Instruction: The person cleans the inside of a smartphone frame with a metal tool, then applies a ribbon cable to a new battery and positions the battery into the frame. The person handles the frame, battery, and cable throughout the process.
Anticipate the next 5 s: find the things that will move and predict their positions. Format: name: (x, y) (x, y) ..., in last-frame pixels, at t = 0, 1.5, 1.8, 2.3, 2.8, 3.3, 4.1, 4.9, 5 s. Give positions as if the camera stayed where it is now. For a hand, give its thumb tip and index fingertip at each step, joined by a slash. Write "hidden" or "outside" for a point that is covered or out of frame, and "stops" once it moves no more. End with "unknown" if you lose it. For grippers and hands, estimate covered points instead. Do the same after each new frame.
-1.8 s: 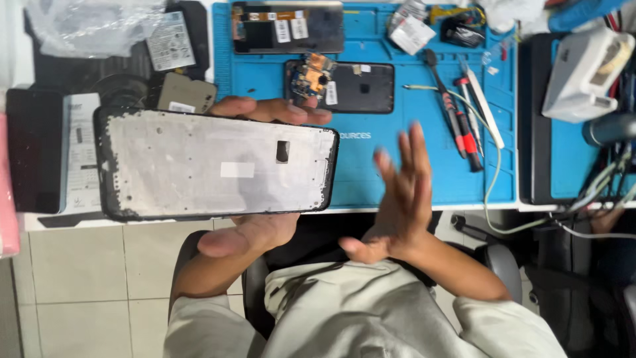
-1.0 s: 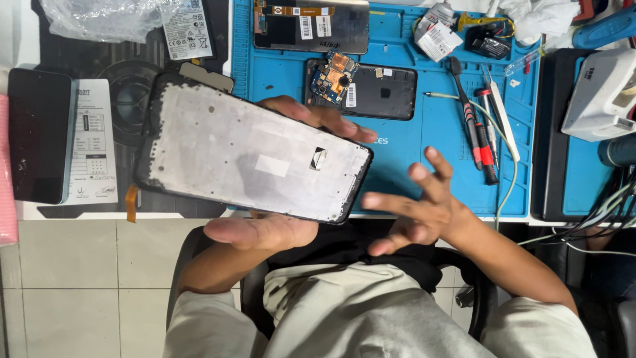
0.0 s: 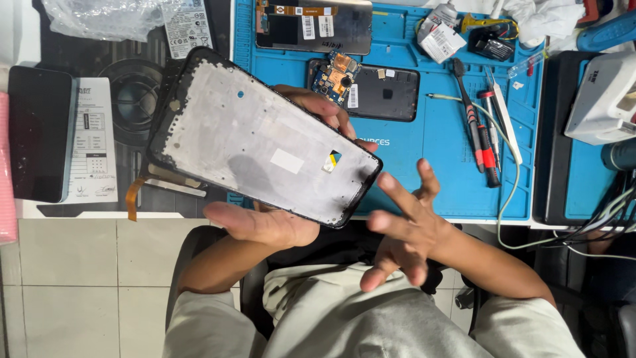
black and silver smartphone frame: (268, 142) (282, 132) (296, 127) (335, 120) (344, 117) (364, 132) (363, 118) (371, 137) (370, 138)
left hand: (193, 222)/(303, 113) (207, 166)/(328, 102) (195, 130)/(341, 97) (271, 89)/(381, 88) (291, 80)/(379, 75) (323, 96)/(401, 106) (311, 97)/(387, 87) (330, 107)/(407, 110) (327, 107)/(402, 115)
right hand: (365, 290)/(423, 269) (378, 311)/(413, 303) (433, 281)/(510, 253) (442, 300)/(519, 260) (424, 338)/(459, 321) (448, 300)/(531, 285) (399, 300)/(415, 269) (444, 294)/(533, 257) (418, 290)/(458, 247)

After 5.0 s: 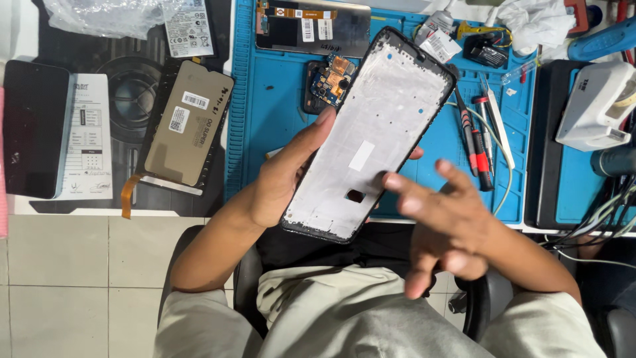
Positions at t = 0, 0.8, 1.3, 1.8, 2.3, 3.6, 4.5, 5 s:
black and silver smartphone frame: (368, 138) (370, 149) (358, 140) (362, 142) (360, 151) (361, 179) stops
left hand: (326, 106)/(399, 116) (336, 119)/(397, 127) (319, 112)/(378, 113) (323, 115)/(390, 123) (321, 124)/(382, 131) (325, 155)/(379, 151) (323, 155)/(373, 133) (323, 159)/(369, 125)
right hand: (411, 290)/(451, 247) (469, 286)/(561, 261) (633, 183)/(497, 101) (582, 255)/(555, 111) (413, 246)/(472, 233) (411, 257)/(446, 262) (426, 239)/(425, 143) (455, 263)/(437, 162)

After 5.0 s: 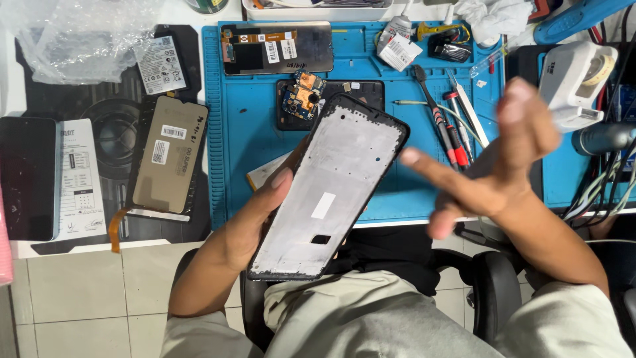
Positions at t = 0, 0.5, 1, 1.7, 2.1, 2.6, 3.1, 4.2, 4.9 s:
black and silver smartphone frame: (329, 190) (326, 184) (329, 189) (323, 218) (317, 218) (328, 199) (357, 200) (341, 185) (360, 189)
left hand: (286, 173)/(334, 132) (284, 176)/(338, 140) (287, 184)/(341, 157) (286, 192)/(346, 183) (283, 181)/(343, 181) (277, 192)/(321, 137) (312, 211)/(336, 125) (299, 205)/(314, 126) (322, 235)/(325, 129)
right hand: (434, 255)/(401, 158) (390, 323)/(338, 260) (419, 268)/(391, 187) (489, 262)/(447, 161) (476, 267)/(414, 162) (438, 235)/(416, 182) (441, 165)/(443, 132) (425, 170)/(422, 145) (399, 153)/(404, 147)

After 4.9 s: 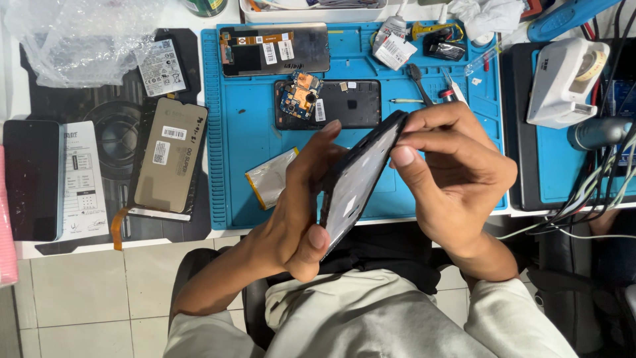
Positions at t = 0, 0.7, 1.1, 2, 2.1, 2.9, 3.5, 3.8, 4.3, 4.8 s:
black and silver smartphone frame: (358, 186) (360, 188) (345, 185) (332, 176) (335, 174) (323, 177) (334, 193) (331, 191) (326, 182) (322, 180)
left hand: (320, 231)/(323, 128) (319, 231)/(323, 132) (301, 222)/(306, 128) (292, 205)/(300, 130) (293, 204)/(301, 130) (285, 207)/(308, 138) (271, 185)/(353, 172) (267, 176)/(350, 165) (261, 163)/(352, 175) (254, 159)/(345, 157)
right hand: (396, 150)/(402, 145) (403, 147)/(403, 147) (457, 122)/(438, 136) (388, 218)/(378, 156) (387, 227)/(378, 162) (405, 253)/(383, 154) (443, 230)/(437, 120) (414, 269)/(385, 177) (431, 285)/(399, 187) (406, 300)/(365, 201)

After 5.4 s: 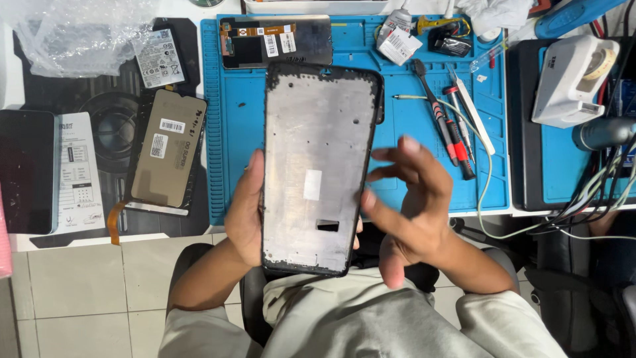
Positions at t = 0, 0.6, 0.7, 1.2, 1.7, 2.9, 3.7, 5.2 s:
black and silver smartphone frame: (318, 170) (315, 162) (316, 163) (304, 146) (306, 138) (328, 148) (334, 138) (341, 134)
left hand: (250, 152)/(341, 154) (249, 135)/(348, 125) (251, 144)/(341, 126) (244, 133)/(333, 119) (260, 173)/(313, 100) (280, 136)/(282, 88) (295, 145)/(281, 91) (311, 164)/(282, 72)
right hand: (396, 293)/(360, 188) (406, 307)/(357, 202) (427, 315)/(364, 213) (428, 307)/(363, 237) (437, 241)/(413, 191) (370, 222)/(423, 119) (373, 218)/(443, 115) (374, 218)/(470, 119)

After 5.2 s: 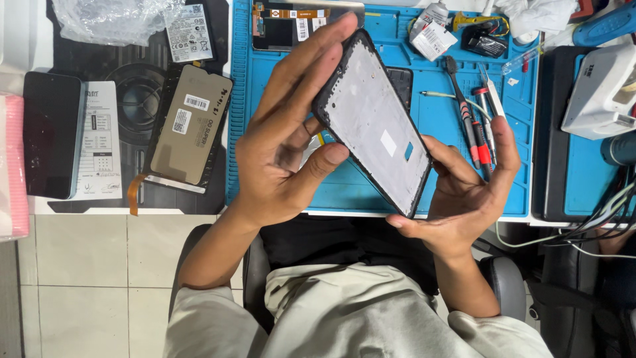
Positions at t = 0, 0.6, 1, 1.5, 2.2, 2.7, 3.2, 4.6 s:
black and silver smartphone frame: (377, 127) (377, 125) (370, 120) (262, 148) (160, 194) (257, 180) (406, 149) (523, 128)
left hand: (350, 153)/(333, 55) (367, 163)/(334, 51) (372, 187)/(318, 40) (267, 228)/(136, 136) (66, 300)/(8, 255) (229, 227)/(146, 129) (399, 228)/(340, 107) (476, 168)/(477, 157)
right hand: (397, 216)/(505, 126) (395, 217)/(505, 127) (387, 211)/(504, 127) (316, 227)/(407, 113) (212, 283)/(282, 164) (301, 265)/(408, 146) (405, 246)/(529, 154) (446, 191)/(616, 238)

